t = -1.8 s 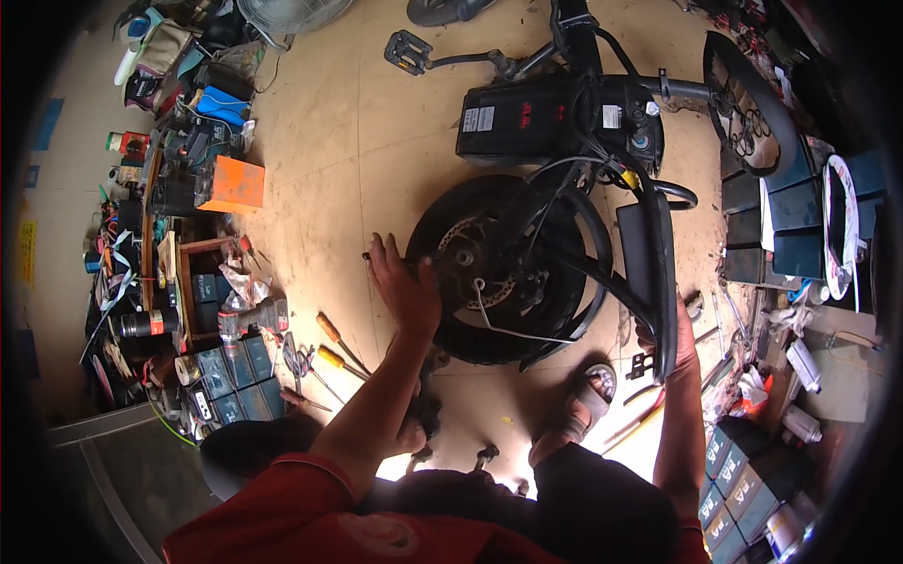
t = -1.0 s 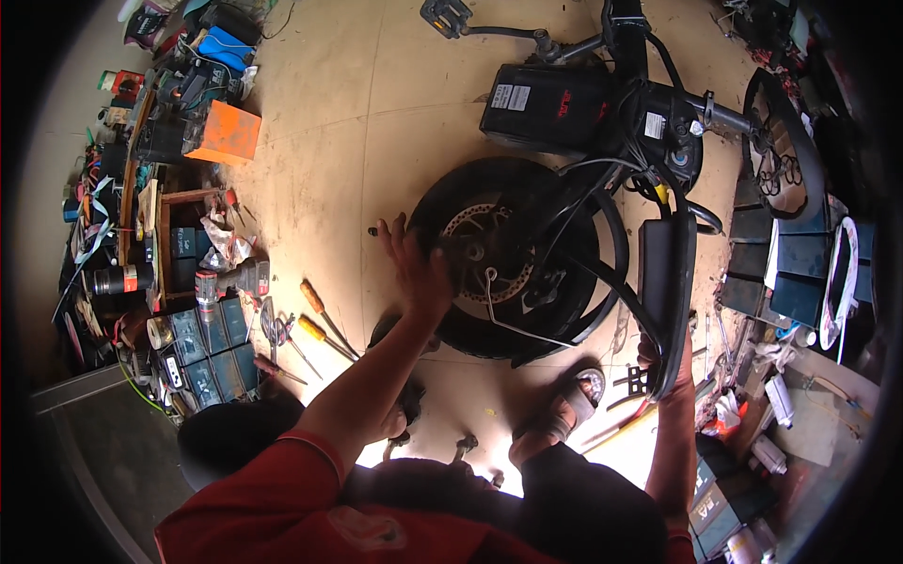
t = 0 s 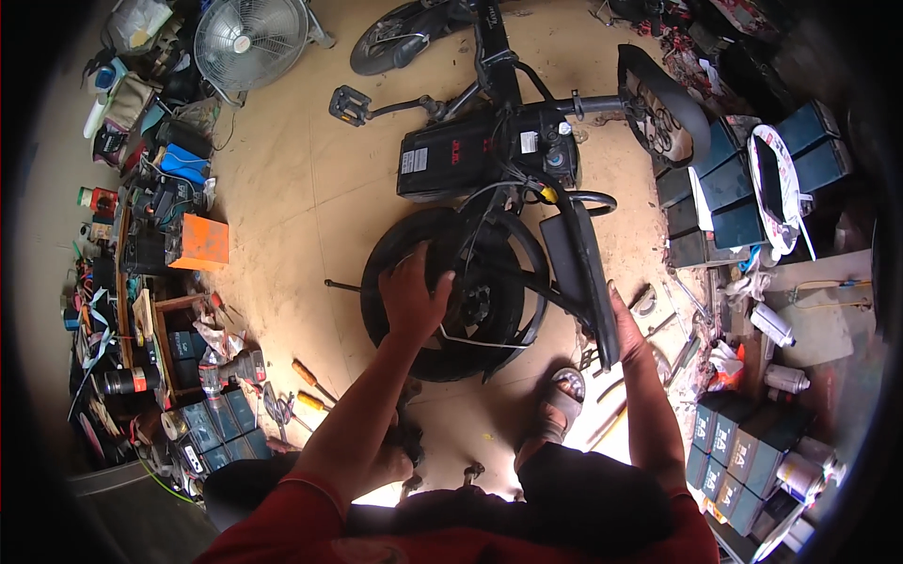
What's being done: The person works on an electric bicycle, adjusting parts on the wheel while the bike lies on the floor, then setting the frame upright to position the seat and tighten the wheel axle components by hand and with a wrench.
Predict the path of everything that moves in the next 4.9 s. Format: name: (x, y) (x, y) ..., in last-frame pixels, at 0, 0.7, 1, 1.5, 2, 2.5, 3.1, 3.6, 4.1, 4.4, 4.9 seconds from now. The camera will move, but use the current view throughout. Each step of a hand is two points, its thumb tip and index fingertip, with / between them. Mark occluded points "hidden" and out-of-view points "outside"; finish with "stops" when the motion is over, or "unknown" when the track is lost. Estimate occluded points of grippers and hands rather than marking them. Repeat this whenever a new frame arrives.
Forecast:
black electric bicycle: (505, 162) (508, 155) (510, 153) (471, 119) (400, 145) (382, 180) (327, 207) (289, 245) (265, 230) (285, 207) (289, 182)
left hand: (450, 276)/(425, 244) (440, 256)/(431, 264) (432, 253)/(428, 265) (405, 246)/(415, 268) (392, 266)/(410, 284) (373, 258)/(395, 266) (266, 189)/(297, 192) (303, 246)/(308, 231) (257, 280)/(300, 277) (266, 275)/(311, 278) (253, 273)/(300, 280)
right hand: (616, 284)/(584, 295) (612, 281)/(590, 300) (615, 283)/(588, 296) (642, 248)/(601, 268) (487, 341)/(516, 340) (400, 340)/(456, 337) (403, 337)/(442, 331) (350, 345)/(395, 326) (470, 298)/(465, 300) (464, 296)/(468, 288) (452, 285)/(458, 258)

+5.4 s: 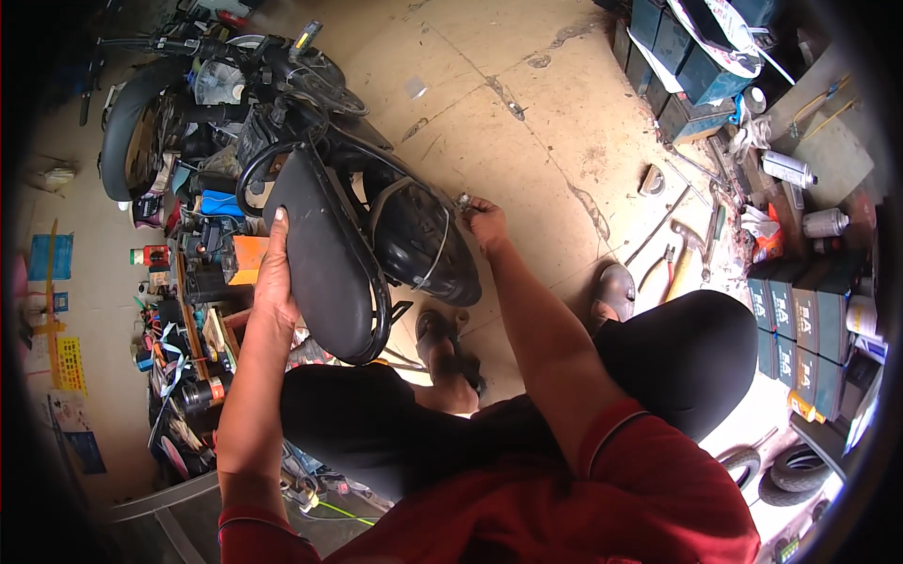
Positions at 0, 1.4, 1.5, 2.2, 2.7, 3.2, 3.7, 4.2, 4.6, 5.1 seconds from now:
black electric bicycle: (285, 155) (283, 170) (277, 189) (272, 209) (273, 207) (275, 208) (258, 217) (280, 188) (277, 193) (272, 196)
left hand: (277, 215)/(313, 221) (278, 216)/(315, 220) (284, 209)/(322, 212) (302, 246)/(329, 234) (298, 248)/(331, 238) (296, 241)/(339, 240) (402, 260)/(406, 265) (380, 281)/(392, 273) (391, 253)/(374, 253) (298, 265)/(330, 258)
right hand: (457, 212)/(454, 201) (419, 161)/(422, 165) (314, 194)/(338, 177) (328, 210)/(337, 204) (331, 209)/(342, 202) (326, 212)/(333, 195) (315, 225)/(323, 199) (338, 206)/(347, 174) (336, 213)/(344, 179) (333, 211)/(337, 184)

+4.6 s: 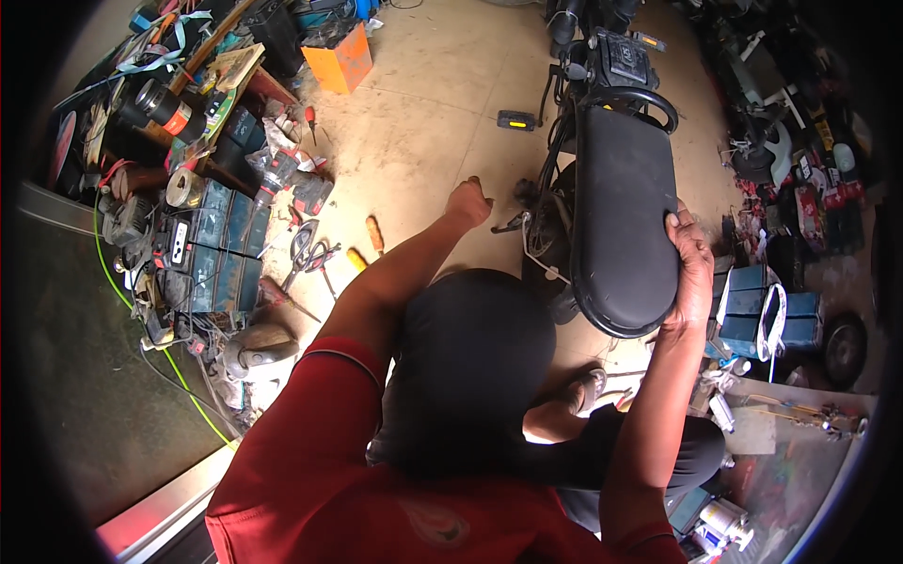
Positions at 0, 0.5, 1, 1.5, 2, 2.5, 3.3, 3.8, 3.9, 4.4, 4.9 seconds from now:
black electric bicycle: (621, 120) (627, 121) (635, 136) (651, 136) (650, 123) (526, 72) (533, 74) (544, 78) (544, 75) (555, 81) (562, 80)
left hand: (492, 204)/(475, 187) (562, 169)/(541, 183) (630, 199)/(593, 218) (622, 207)/(579, 218) (601, 190)/(565, 215) (545, 176)/(510, 208) (563, 166)/(510, 196) (576, 167)/(517, 193) (572, 166)/(515, 193) (572, 164)/(520, 190) (582, 165)/(526, 193)
right hand: (672, 219)/(669, 196) (674, 216)/(667, 194) (663, 205)/(659, 189) (670, 207)/(657, 190) (545, 261)/(538, 260) (494, 255)/(477, 252) (488, 261)/(475, 272) (492, 258)/(477, 268) (492, 259)/(477, 268) (503, 260)/(492, 268) (505, 259)/(498, 267)

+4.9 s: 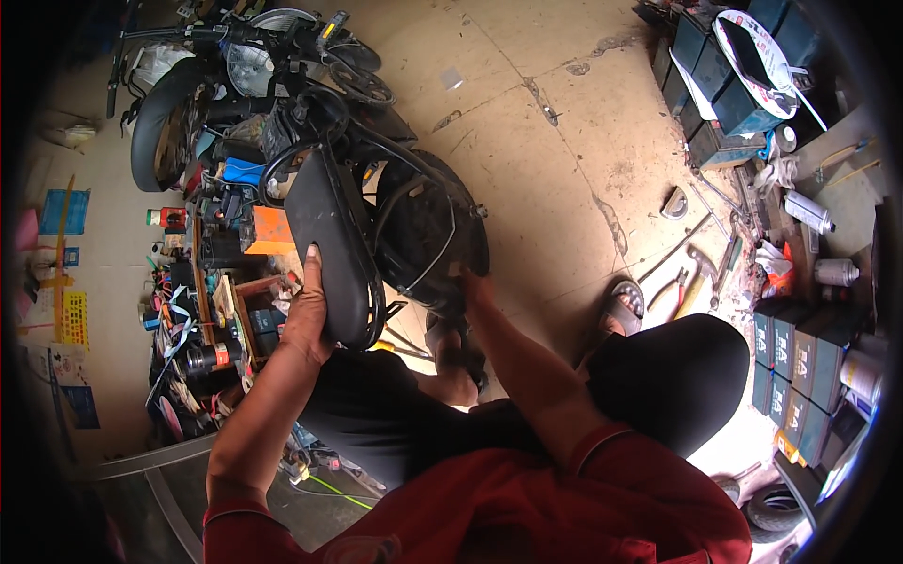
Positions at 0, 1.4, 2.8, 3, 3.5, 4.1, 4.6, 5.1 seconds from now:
left hand: (310, 245)/(345, 264) (308, 255)/(342, 270) (319, 240)/(349, 256) (318, 243)/(348, 258) (321, 241)/(354, 257) stops
right hand: (461, 264)/(472, 268) (479, 205)/(482, 196) (477, 208)/(473, 185) (475, 213)/(468, 186) (479, 214)/(481, 199) (477, 201)/(478, 200) (478, 195)/(477, 191) (478, 205)/(480, 201)

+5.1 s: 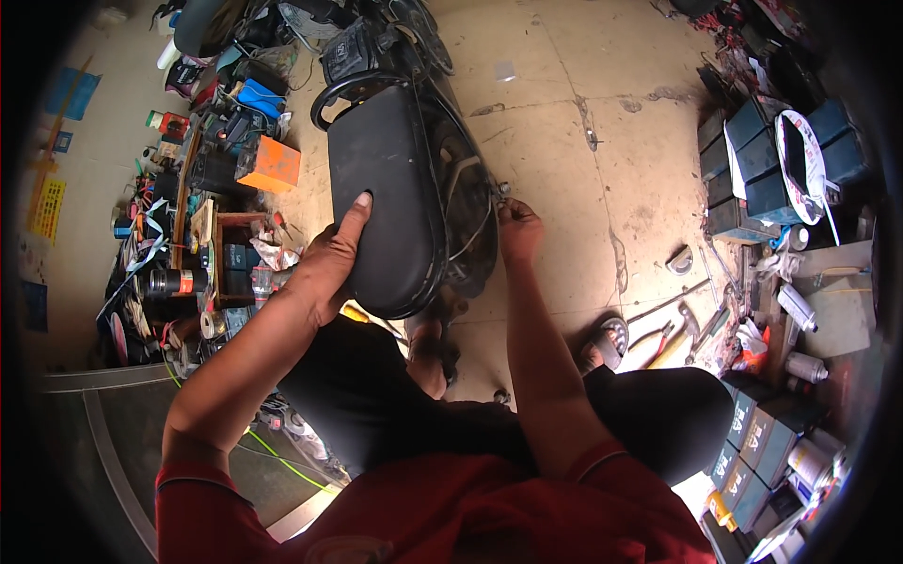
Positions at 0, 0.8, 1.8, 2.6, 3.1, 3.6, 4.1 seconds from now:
right hand: (502, 204)/(504, 201) (497, 205)/(503, 197) (503, 191)/(501, 189) (505, 183)/(505, 182) (513, 181)/(512, 170) (506, 190)/(503, 178) (499, 205)/(496, 201)

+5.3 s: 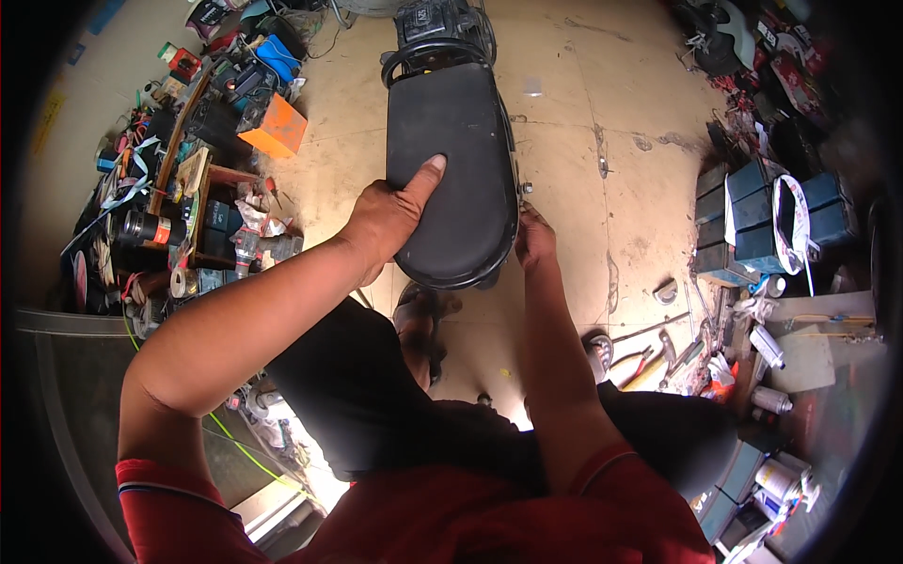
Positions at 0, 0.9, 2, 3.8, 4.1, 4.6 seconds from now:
black electric bicycle: (442, 82) (461, 59) (456, 56) (442, 69) (450, 68) (439, 68)
left hand: (442, 157)/(417, 190) (425, 159)/(411, 185) (417, 153)/(411, 185) (427, 155)/(412, 183) (439, 153)/(422, 184) (424, 156)/(410, 184)
right hand: (521, 206)/(520, 198) (510, 208)/(518, 198) (515, 196)/(512, 191) (530, 176)/(532, 185) (539, 173)/(534, 181) (522, 179)/(527, 179)

